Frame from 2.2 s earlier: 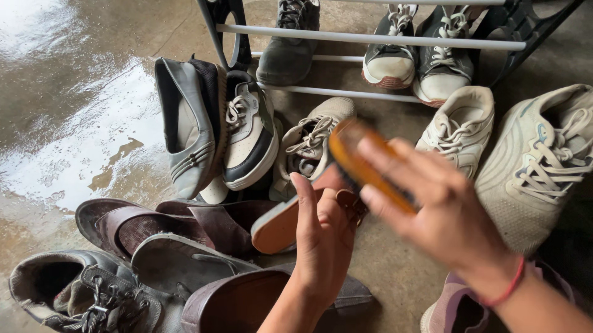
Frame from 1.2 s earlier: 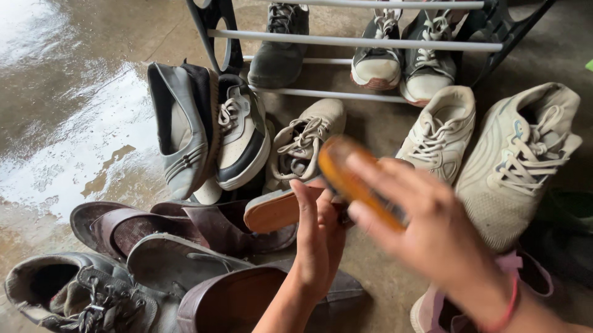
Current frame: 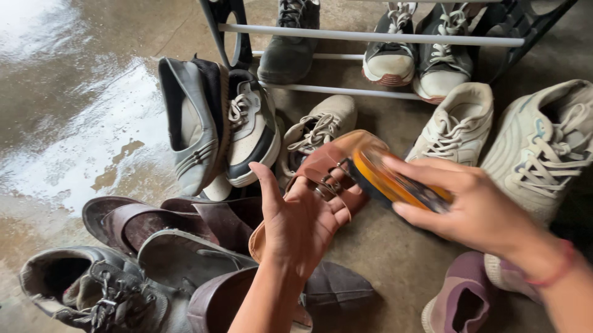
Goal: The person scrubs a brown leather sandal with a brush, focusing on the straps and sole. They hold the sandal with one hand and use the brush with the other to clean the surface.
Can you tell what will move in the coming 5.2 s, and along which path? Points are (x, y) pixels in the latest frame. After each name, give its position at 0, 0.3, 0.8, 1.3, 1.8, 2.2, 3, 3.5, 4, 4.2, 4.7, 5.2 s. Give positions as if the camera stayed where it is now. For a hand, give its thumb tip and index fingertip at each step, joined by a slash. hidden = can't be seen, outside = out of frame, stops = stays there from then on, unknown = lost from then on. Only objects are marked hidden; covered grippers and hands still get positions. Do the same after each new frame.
brown leather buckle sandal: (317, 185) (325, 186) (317, 171) (314, 173) (332, 174) (339, 175) (338, 194) (315, 202) (309, 209) (306, 210) (305, 207) (326, 193)
orange wooden shoe brush: (397, 181) (375, 175) (383, 186) (370, 200) (357, 186) (348, 176) (384, 152) (397, 165) (377, 188) (411, 155) (389, 156) (435, 155)
left hand: (248, 165)/(338, 153) (259, 167)/(343, 152) (234, 166)/(320, 139) (226, 175)/(314, 143) (243, 174)/(332, 148) (251, 170)/(339, 145) (279, 168)/(360, 158) (329, 183)/(335, 178) (323, 191)/(320, 183) (320, 191)/(317, 182) (329, 187)/(328, 180) (350, 200)/(336, 188)
right hand: (397, 211)/(385, 159) (376, 202)/(361, 154) (387, 221)/(364, 175) (379, 234)/(355, 185) (361, 221)/(343, 174) (352, 208)/(338, 162) (377, 177)/(378, 128) (397, 196)/(390, 150) (378, 206)/(370, 165) (396, 180)/(394, 141) (380, 180)/(385, 136) (422, 154)/(437, 116)

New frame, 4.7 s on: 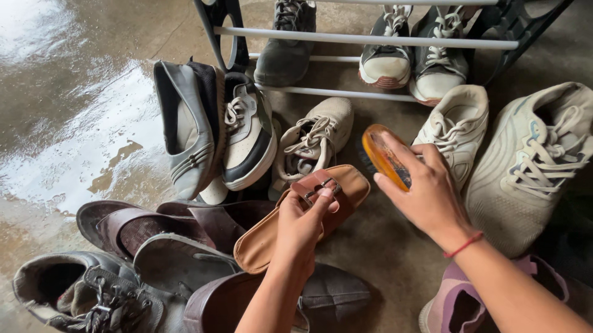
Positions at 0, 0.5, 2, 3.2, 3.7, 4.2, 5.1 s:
brown leather buckle sandal: (304, 211) (324, 196) (345, 254) (349, 252) (355, 253) stops
orange wooden shoe brush: (387, 159) (433, 157) (354, 226) (346, 215) (371, 224) (364, 224) (385, 230)
left hand: (327, 191)/(326, 183) (348, 204)/(334, 192) (340, 239)/(344, 241) (327, 226)/(337, 228) (350, 244)/(341, 231) (345, 249)/(345, 228) (341, 244)/(341, 221)
right hand: (378, 183)/(383, 139) (421, 157)/(435, 118) (355, 251)/(337, 203) (352, 238)/(329, 201) (378, 243)/(357, 206) (375, 251)/(363, 202) (367, 242)/(383, 213)

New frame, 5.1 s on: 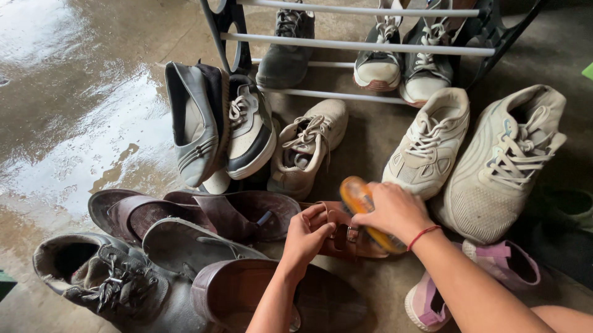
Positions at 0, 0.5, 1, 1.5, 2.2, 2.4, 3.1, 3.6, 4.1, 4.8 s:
brown leather buckle sandal: (343, 235) (340, 232) (329, 234) (339, 233) (337, 235) (338, 236) (343, 231) stops
orange wooden shoe brush: (371, 213) (365, 212) (354, 238) (371, 226) (367, 229) (368, 227) (392, 228) (383, 227) (370, 222) (386, 222)
left hand: (331, 226)/(331, 206) (332, 225)/(330, 202) (335, 224)/(334, 205) (334, 227)/(332, 210) (335, 230)/(336, 220) (334, 230)/(337, 217) (338, 231)/(337, 224) (342, 232)/(339, 227) (340, 231)/(342, 222) (340, 232)/(340, 228)
right hand: (354, 223)/(369, 198) (349, 223)/(369, 196) (341, 239)/(366, 219) (354, 232)/(373, 212) (349, 232)/(372, 215) (347, 234)/(366, 213) (367, 230)/(387, 205) (356, 229)/(381, 211) (348, 228)/(367, 212) (359, 223)/(383, 210)

